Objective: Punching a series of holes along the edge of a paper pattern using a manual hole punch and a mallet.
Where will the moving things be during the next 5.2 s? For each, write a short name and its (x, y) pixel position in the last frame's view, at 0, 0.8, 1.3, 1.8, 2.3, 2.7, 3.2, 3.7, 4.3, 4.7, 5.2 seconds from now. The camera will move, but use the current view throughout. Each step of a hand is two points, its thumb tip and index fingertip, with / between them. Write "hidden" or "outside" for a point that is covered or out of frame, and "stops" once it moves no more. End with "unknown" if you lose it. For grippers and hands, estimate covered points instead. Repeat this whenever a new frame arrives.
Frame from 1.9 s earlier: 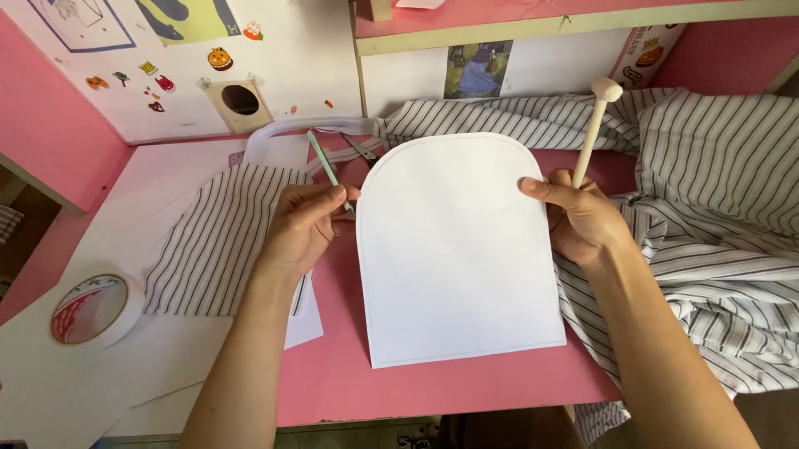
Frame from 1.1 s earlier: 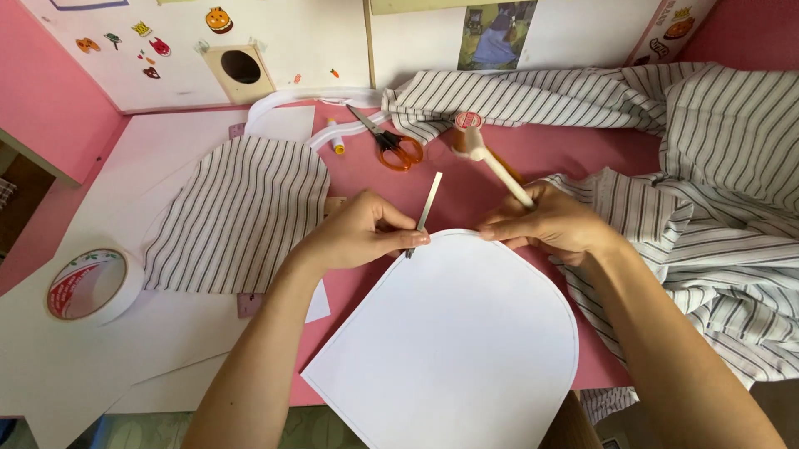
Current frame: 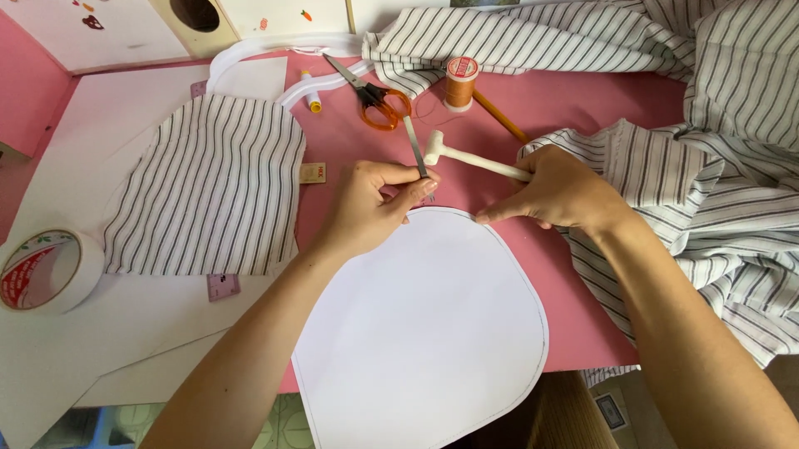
flat metal pronged hole punch: (418, 157) (432, 171) (439, 176) (433, 175) (432, 174) (432, 176) (434, 177) (429, 172) (418, 167) stops
small pale wooden mallet: (474, 161) (524, 73) (503, 105) (534, 97) (519, 106) (519, 106) (489, 152) (501, 110) (450, 145) (477, 124) (491, 112)
left hand: (429, 189)/(436, 175) (438, 196)/(442, 191) (441, 198)/(446, 188) (436, 196)/(443, 193) (438, 198)/(442, 196) (438, 199)/(442, 195) (440, 200)/(441, 188) (436, 194)/(438, 201) (417, 189)/(428, 189) stops
right hand: (484, 223)/(533, 204) (526, 94)/(562, 153) (533, 99)/(567, 158) (544, 90)/(584, 142) (536, 94)/(567, 147) (537, 90)/(572, 146) (515, 114)/(565, 173) (530, 93)/(549, 152) (494, 113)/(499, 195) (517, 105)/(518, 183) (531, 100)/(527, 178)

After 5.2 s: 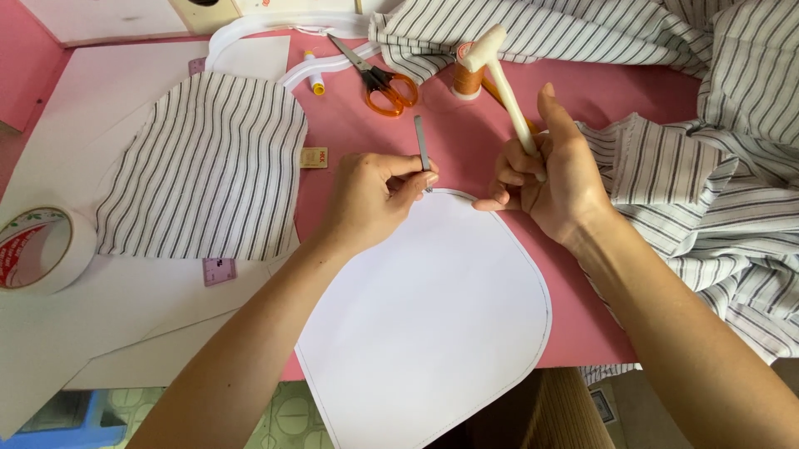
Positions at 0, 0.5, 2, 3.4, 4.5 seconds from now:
flat metal pronged hole punch: (423, 152) (431, 156) (417, 149) (440, 163) (424, 151)
small pale wooden mallet: (507, 95) (507, 99) (523, 97) (494, 132) (470, 135)
left hand: (425, 176)/(435, 172) (429, 178)/(439, 175) (424, 178)/(433, 166) (445, 180)/(433, 195) (432, 176)/(439, 164)
right hand: (549, 83)/(541, 165) (547, 84)/(537, 166) (537, 77)/(558, 156) (533, 92)/(544, 170) (490, 115)/(511, 171)

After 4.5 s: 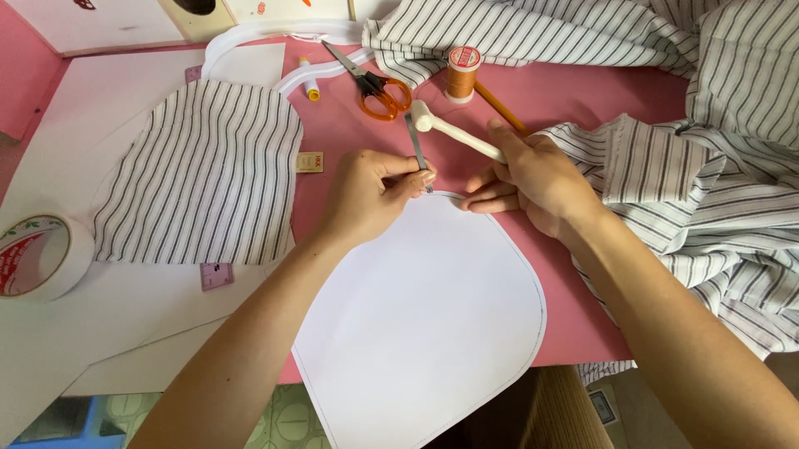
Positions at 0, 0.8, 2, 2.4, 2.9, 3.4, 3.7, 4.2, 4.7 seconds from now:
flat metal pronged hole punch: (418, 152) (443, 168) (423, 150) (426, 153) (438, 165) (440, 168) (419, 150) (427, 155) (428, 155)
small pale wooden mallet: (462, 136) (516, 112) (474, 122) (469, 133) (552, 90) (494, 137) (487, 132) (487, 135) (493, 131)
left hand: (426, 177)/(433, 165) (443, 184)/(439, 191) (427, 176)/(437, 163) (428, 178)/(438, 168) (428, 185)/(438, 183) (440, 184)/(427, 201) (429, 171)/(428, 188) (430, 181)/(441, 176) (430, 177)/(441, 174)
right hand: (481, 116)/(503, 170) (540, 85)/(541, 145) (504, 107)/(498, 169) (489, 115)/(502, 174) (546, 70)/(547, 158) (522, 113)/(551, 165) (509, 113)/(532, 171) (502, 107)/(534, 176) (513, 102)/(544, 172)

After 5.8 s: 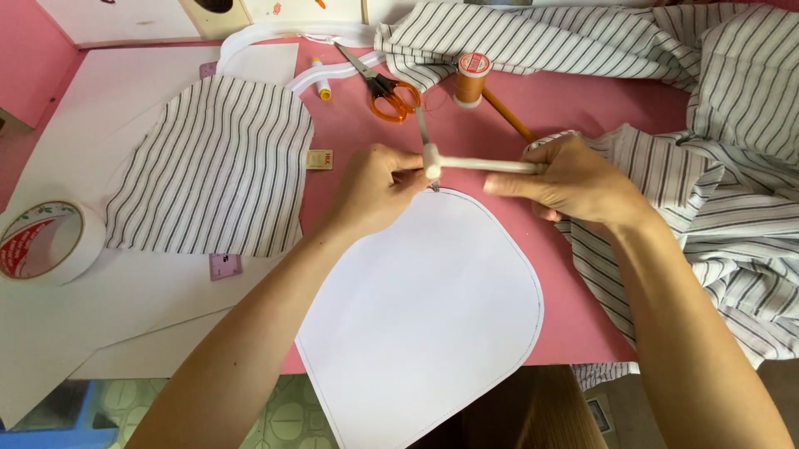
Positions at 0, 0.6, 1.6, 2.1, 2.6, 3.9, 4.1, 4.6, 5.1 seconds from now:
white arch-shaped paper pattern: (421, 314) (432, 322) (434, 323) (434, 322) (434, 322) (441, 316) stops
flat metal pronged hole punch: (424, 137) (404, 152) (416, 159) (423, 164) (430, 173) (416, 152) (418, 158) stops
small pale wooden mallet: (477, 163) (477, 162) (477, 160) (481, 129) (482, 148) (471, 157) stops
left hand: (427, 178)/(438, 178) (415, 177)/(417, 174) (424, 187)/(433, 177) (426, 186)/(436, 174) (426, 197)/(435, 186) (426, 180)/(429, 165) (424, 183)/(429, 170) stops
right hand: (477, 186)/(539, 200) (477, 213)/(535, 201) (478, 213)/(531, 204) (473, 179)/(543, 184) (523, 117)/(555, 185) (495, 130)/(530, 190) (492, 125)/(526, 186) stops

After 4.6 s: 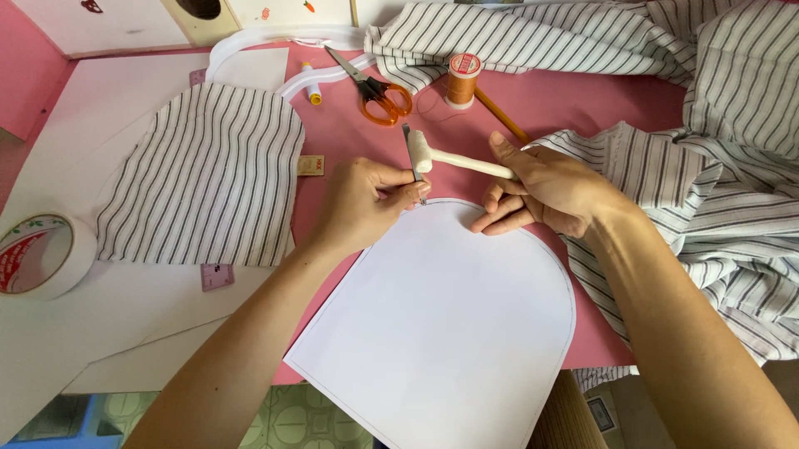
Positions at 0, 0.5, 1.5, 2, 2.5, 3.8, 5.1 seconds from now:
flat metal pronged hole punch: (415, 167) (412, 165) (429, 170) (415, 155) (422, 163) (424, 171) (438, 169)
small pale wooden mallet: (463, 162) (462, 159) (563, 95) (465, 140) (466, 135) (459, 145) (491, 139)
left hand: (420, 191)/(427, 178) (418, 188)/(427, 176) (432, 190)/(431, 195) (420, 186)/(429, 186) (426, 190)/(435, 180) (425, 195)/(433, 185) (427, 192)/(417, 211)
right hand: (486, 128)/(520, 191) (483, 129)/(518, 191) (554, 94)/(579, 160) (512, 117)/(517, 187) (518, 113)/(512, 185) (510, 118)/(507, 186) (513, 112)/(551, 167)

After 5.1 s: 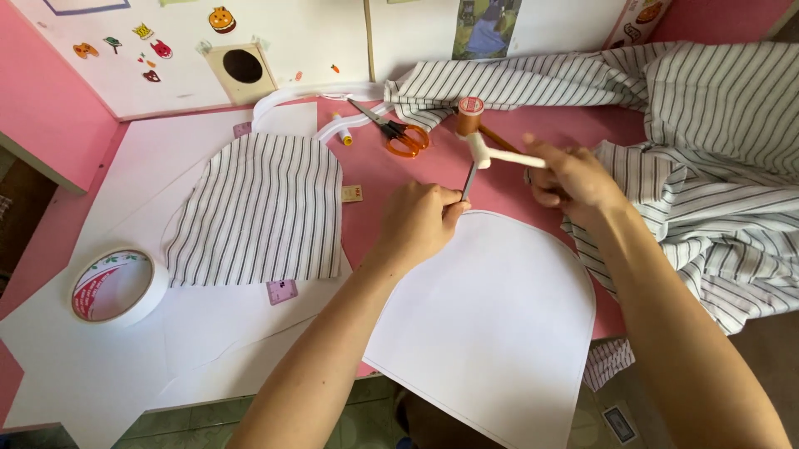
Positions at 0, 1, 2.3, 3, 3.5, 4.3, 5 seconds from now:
flat metal pronged hole punch: (468, 183) (439, 167) (445, 177) (453, 178) (430, 171) (445, 176) (456, 178)
small pale wooden mallet: (509, 156) (505, 156) (514, 124) (548, 113) (489, 155) (500, 141) (509, 144)
left hand: (460, 203)/(453, 219) (445, 190)/(449, 195) (446, 194)/(455, 190) (458, 194)/(451, 204) (438, 195)/(442, 189) (448, 196)/(455, 189) (453, 195)/(459, 200)
right hand: (524, 134)/(559, 172) (521, 128)/(526, 178) (523, 122)/(530, 167) (547, 117)/(560, 137) (528, 134)/(528, 179) (536, 127)/(532, 173) (527, 116)/(558, 155)

